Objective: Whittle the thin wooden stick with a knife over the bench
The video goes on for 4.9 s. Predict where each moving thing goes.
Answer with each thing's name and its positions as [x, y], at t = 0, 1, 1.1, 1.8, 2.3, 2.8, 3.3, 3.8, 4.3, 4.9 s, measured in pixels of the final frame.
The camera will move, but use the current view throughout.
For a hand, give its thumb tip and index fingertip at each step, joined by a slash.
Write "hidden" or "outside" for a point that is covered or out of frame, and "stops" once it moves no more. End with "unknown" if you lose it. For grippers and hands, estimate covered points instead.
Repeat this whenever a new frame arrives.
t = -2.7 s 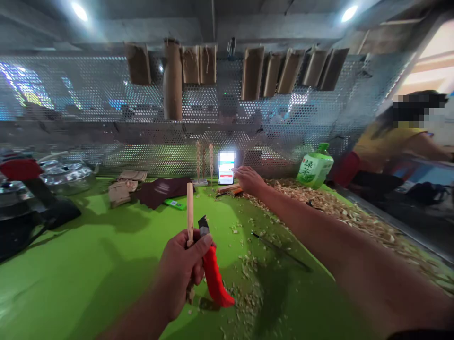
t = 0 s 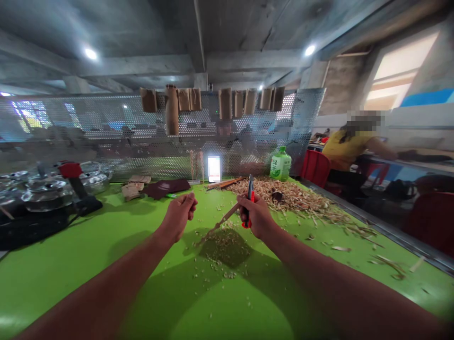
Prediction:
thin wooden stick: [221, 223] [222, 226] [221, 228] [219, 232] [220, 231] [220, 231] [220, 229] [222, 222] [212, 208] [213, 203]
red utility knife: [250, 201] [249, 203] [248, 203] [247, 203] [246, 204] [246, 204] [247, 205] [250, 200] [237, 203] [229, 213]
left hand: [198, 193]/[196, 205] [175, 191]/[191, 233] [175, 193]/[190, 239] [210, 210]/[208, 218] [209, 205]/[200, 212] [209, 209]/[200, 205] [212, 206]/[207, 211] [221, 224]/[230, 231] [216, 214]/[219, 208] [216, 211]/[217, 214]
right hand: [237, 197]/[242, 200] [236, 200]/[242, 202] [235, 200]/[241, 203] [235, 201]/[240, 204] [234, 201]/[240, 205] [234, 201]/[240, 204] [234, 201]/[240, 205] [239, 195]/[243, 199] [230, 203]/[232, 208] [223, 218]/[228, 220]

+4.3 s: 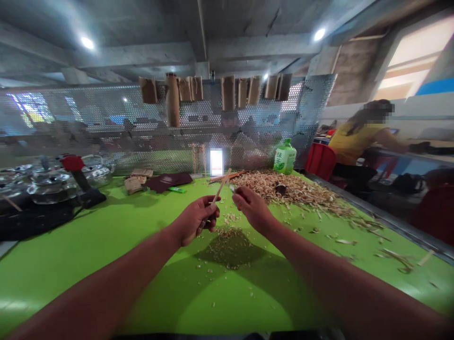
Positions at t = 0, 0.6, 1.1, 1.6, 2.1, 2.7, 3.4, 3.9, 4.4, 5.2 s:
thin wooden stick: [214, 201] [216, 196] [216, 196] [212, 197] [213, 197] [223, 205] [215, 198] [219, 201] [216, 199] [225, 206]
red utility knife: [240, 195] [231, 206] [232, 202] [252, 183] [232, 204] [258, 178] [232, 202] [262, 178] [232, 203] [278, 169]
left hand: [219, 207]/[221, 201] [218, 204]/[220, 207] [219, 204]/[221, 202] [217, 205]/[219, 200] [218, 204]/[220, 207] [223, 211]/[228, 208] [220, 206]/[219, 214] [222, 210]/[227, 203] [221, 204]/[222, 208] [225, 213]/[229, 210]
right hand: [233, 196]/[235, 201] [225, 211]/[231, 213] [225, 207]/[231, 211] [249, 184]/[253, 192] [227, 209]/[235, 214] [252, 179]/[255, 189] [229, 208]/[234, 212] [255, 177]/[260, 187] [228, 208]/[235, 212] [266, 170]/[268, 181]

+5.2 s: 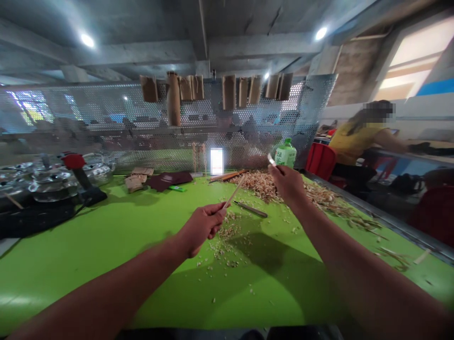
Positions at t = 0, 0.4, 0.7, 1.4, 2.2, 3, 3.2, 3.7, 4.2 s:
thin wooden stick: [226, 205] [212, 195] [215, 195] [216, 195] [215, 197] [219, 201] [225, 204] [216, 196] [218, 200]
red utility knife: [278, 168] [238, 198] [232, 203] [237, 196] [235, 202] [248, 184] [284, 171] [233, 202] [239, 193]
left hand: [225, 212]/[229, 209] [214, 198]/[217, 199] [219, 201]/[221, 199] [219, 202]/[222, 201] [220, 203]/[223, 196] [223, 211]/[226, 205] [226, 212]/[231, 204] [219, 203]/[220, 196] [221, 207]/[225, 198]
right hand: [266, 169]/[268, 180] [231, 202]/[238, 208] [227, 207]/[234, 212] [230, 201]/[237, 204] [230, 206]/[237, 210] [247, 181]/[252, 190] [276, 164]/[276, 177] [228, 206]/[234, 210] [233, 196]/[239, 200]

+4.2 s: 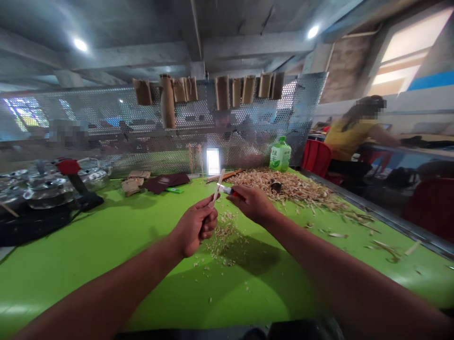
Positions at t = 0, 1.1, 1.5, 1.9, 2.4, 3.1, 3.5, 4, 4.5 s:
red utility knife: [234, 193] [229, 203] [235, 194] [249, 180] [229, 201] [240, 188] [258, 173] [232, 199] [227, 203]
right hand: [229, 196]/[235, 199] [224, 208]/[229, 210] [231, 196]/[236, 198] [250, 177]/[254, 186] [224, 206]/[231, 210] [234, 189]/[241, 193] [256, 173]/[259, 184] [226, 203]/[232, 207] [223, 208]/[230, 212]

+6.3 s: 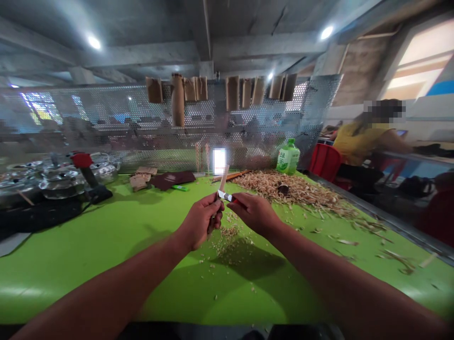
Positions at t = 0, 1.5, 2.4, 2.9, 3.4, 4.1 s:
red utility knife: [235, 200] [236, 199] [236, 201] [236, 198] [262, 176] [237, 199]
left hand: [224, 204]/[225, 205] [225, 204]/[225, 208] [220, 203]/[218, 186] [222, 203]/[225, 192] stops
right hand: [230, 204]/[236, 209] [229, 203]/[234, 209] [230, 205]/[238, 210] [229, 205]/[234, 207] [259, 178]/[263, 188] [231, 203]/[237, 207]

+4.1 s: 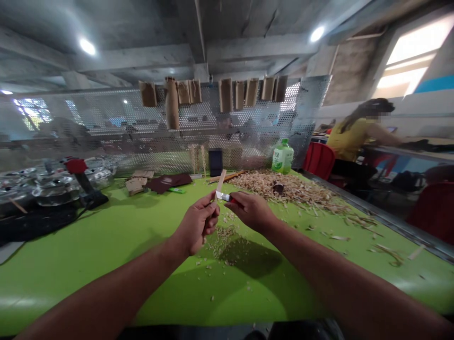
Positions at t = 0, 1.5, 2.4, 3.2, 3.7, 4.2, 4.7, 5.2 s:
thin wooden stick: [216, 198] [217, 198] [213, 200] [217, 200] [228, 223] [212, 200] [215, 199] [227, 211]
red utility knife: [233, 199] [234, 196] [233, 201] [234, 199] [275, 167] [237, 196] [232, 200] [255, 173]
left hand: [218, 206]/[218, 191] [218, 204]/[221, 192] [216, 202]/[220, 197] [221, 207]/[225, 201] [229, 220]/[234, 210] [216, 203]/[219, 194] [218, 204]/[220, 201] [229, 220]/[234, 209]
right hand: [227, 204]/[233, 207] [227, 202]/[231, 203] [227, 205]/[233, 210] [228, 202]/[233, 205] [264, 167]/[266, 181] [232, 200]/[237, 205] [226, 204]/[232, 209] [255, 174]/[257, 184]

